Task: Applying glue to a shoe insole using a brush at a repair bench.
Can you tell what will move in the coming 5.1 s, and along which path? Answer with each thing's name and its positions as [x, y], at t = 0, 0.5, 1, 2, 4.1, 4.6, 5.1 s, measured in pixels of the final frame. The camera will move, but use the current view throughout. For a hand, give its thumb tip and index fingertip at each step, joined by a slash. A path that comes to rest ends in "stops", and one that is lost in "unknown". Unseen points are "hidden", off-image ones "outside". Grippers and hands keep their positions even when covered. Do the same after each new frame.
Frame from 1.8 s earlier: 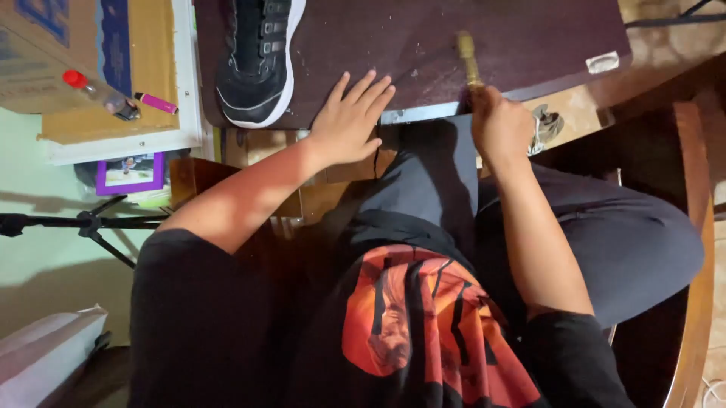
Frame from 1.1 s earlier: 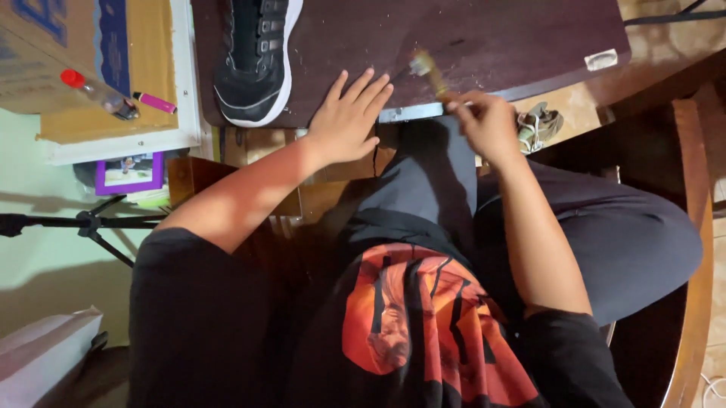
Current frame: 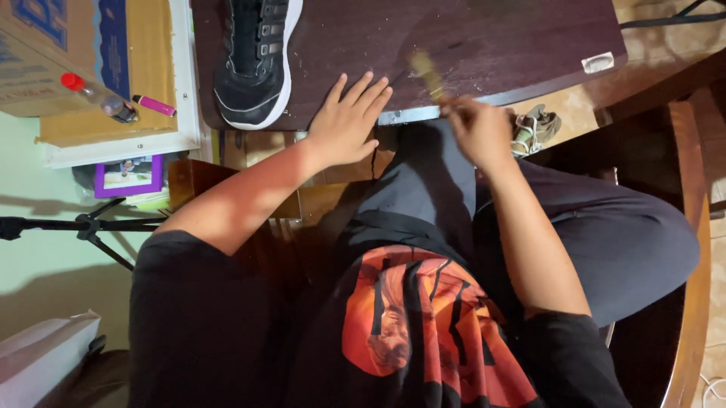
yellow toothbrush: [438, 88] [479, 73] [504, 24] outside stops
black shoelace: [404, 75] [404, 75] [413, 79] [473, 146] outside outside [622, 3]
left hand: [378, 141]/[389, 89] [388, 130]/[392, 99] [385, 141]/[370, 129] [452, 125]/[436, 127] [454, 77]/[426, 95] [208, 91]/[228, 89] [440, 101]/[437, 117]
right hand: [448, 110]/[442, 108] [485, 98]/[489, 81] [516, 40]/[516, 26] [477, 177]/[455, 161] [482, 64]/[523, 73] [566, 58]/[563, 90] [665, 34]/[690, 55]

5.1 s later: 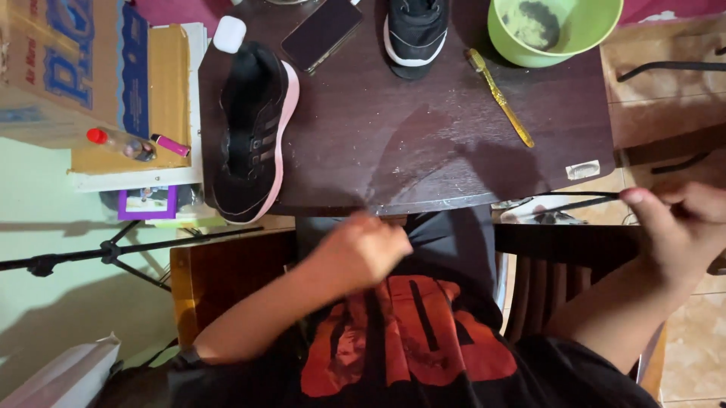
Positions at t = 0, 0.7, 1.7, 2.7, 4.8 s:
black shoelace: [556, 204] [439, 219] [415, 192] [365, 162] [468, 214]
left hand: [397, 244]/[394, 255] [433, 220]/[445, 224] [413, 191]/[423, 191] [276, 155]/[278, 133] [387, 246]/[391, 249]
right hand: [622, 190]/[644, 213] [421, 231]/[416, 205] [420, 197]/[434, 219] [455, 186]/[451, 193] [555, 181]/[547, 190]

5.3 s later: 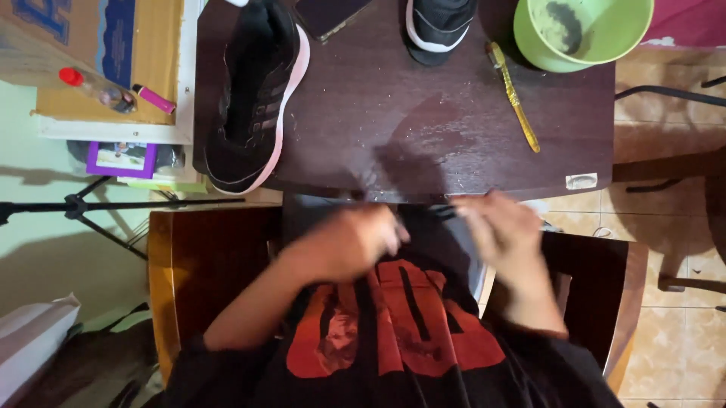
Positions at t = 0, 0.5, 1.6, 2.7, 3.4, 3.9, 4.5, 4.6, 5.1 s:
black shoelace: [429, 212] [422, 213] [399, 197] [421, 213] [410, 201] [424, 209] [442, 198] [453, 199] [437, 184]
left hand: [383, 227]/[382, 228] [370, 211]/[377, 208] [411, 203]/[407, 208] [421, 215]/[429, 232] [427, 212]/[437, 198] [426, 210]/[425, 222] [456, 204]/[441, 206] [463, 208]/[449, 207] [437, 184]/[432, 175]
right hand: [445, 221]/[436, 217] [466, 223]/[463, 218] [401, 238]/[402, 232] [439, 218]/[418, 193] [435, 223]/[433, 201] [417, 232]/[429, 204] [444, 200]/[458, 206] [452, 199]/[462, 204] [431, 190]/[445, 183]

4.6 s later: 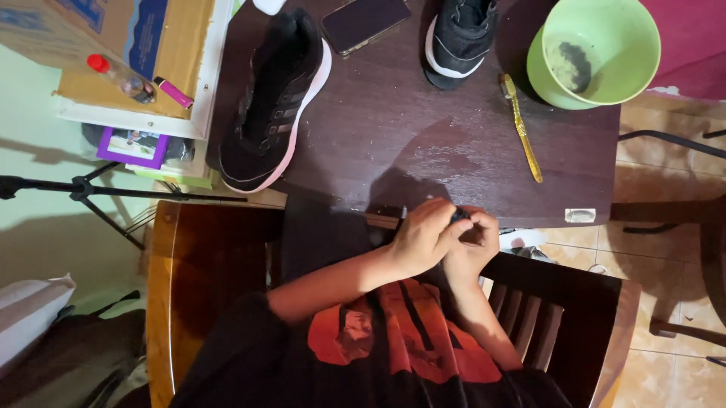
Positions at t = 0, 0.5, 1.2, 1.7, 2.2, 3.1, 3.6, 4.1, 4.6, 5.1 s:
black shoelace: [459, 215] [444, 201] [414, 170] [478, 182] [374, 114] [271, 61] stops
unlaced black sneaker with white sole: [275, 102] [275, 102] [275, 102] [282, 87] [250, 244] [395, 158] [407, 158] [392, 152] [400, 155] [415, 168]
left hand: [468, 225]/[454, 223] [444, 199]/[440, 191] [406, 179]/[407, 161] [309, 114]/[255, 45] [255, 258]/[234, 220] [397, 206]/[388, 162] [425, 192]/[423, 168] [375, 207]/[372, 137] [376, 209]/[370, 141] [387, 210]/[377, 165]
right hand: [458, 215]/[467, 222] [436, 206]/[451, 200] [411, 181]/[418, 162] [475, 189]/[481, 178] [377, 120]/[397, 115] [435, 178]/[478, 126] [441, 138]/[437, 146] [442, 145]/[430, 132] [427, 150]/[432, 139] [441, 174]/[443, 173]

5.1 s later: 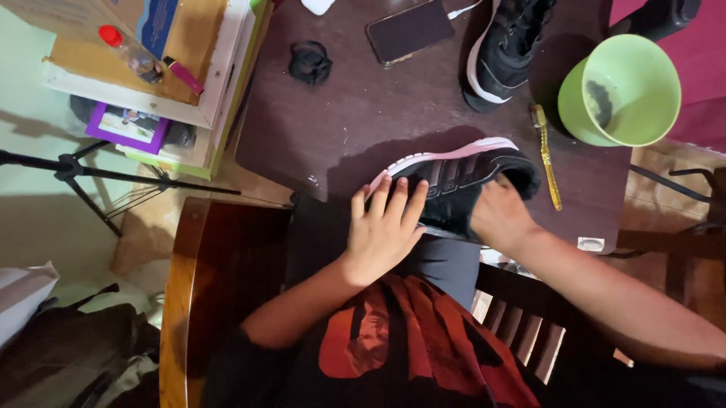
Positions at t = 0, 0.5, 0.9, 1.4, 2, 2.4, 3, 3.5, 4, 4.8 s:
unlaced black sneaker with white sole: [451, 187] [432, 175] [435, 171] [430, 189] [410, 188] [365, 201] [258, 73] [292, 79] stops
dark gray shoe insole: hidden hidden hidden [486, 157] [467, 172] [519, 168] [450, 170] [450, 173] [452, 176] [452, 184]
left hand: [422, 227]/[427, 184] [411, 219]/[400, 161] [414, 216]/[399, 157] [398, 239]/[396, 176] [382, 238]/[368, 189] [349, 247]/[326, 207] [269, 153]/[220, 135] [338, 182]/[312, 175] [385, 282]/[385, 283] [381, 305]/[379, 301]
right hand: [471, 194]/[472, 193] [456, 154]/[458, 151] [459, 157]/[471, 164] [468, 184]/[467, 178] [494, 163]/[482, 168] [611, 168]/[603, 166] [520, 204]/[523, 179] [510, 203]/[524, 178] [520, 202]/[535, 182] [513, 202]/[528, 187]

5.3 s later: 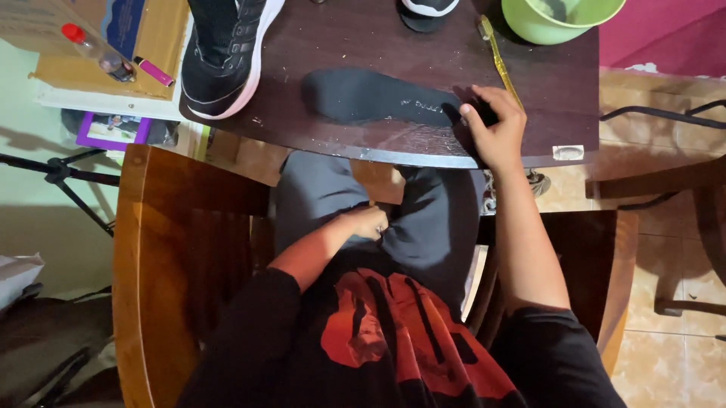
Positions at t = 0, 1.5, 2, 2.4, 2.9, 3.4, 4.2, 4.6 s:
dark gray shoe insole: [392, 99] [373, 89] [373, 101] [398, 97] [378, 100] [417, 82] [372, 100] [374, 88]
left hand: [380, 240]/[377, 237] [366, 114]/[355, 62] [441, 136]/[439, 70] [412, 116]/[382, 50] [359, 144]/[317, 81] [456, 122]/[462, 85] [341, 102]/[326, 61] [337, 101]/[328, 76]
right hand: [461, 107]/[472, 90] [367, 110]/[390, 60] [409, 118]/[441, 74] [408, 112]/[438, 74] [413, 106]/[434, 73] [424, 111]/[438, 75] [426, 106]/[437, 75] [503, 84]/[511, 64]

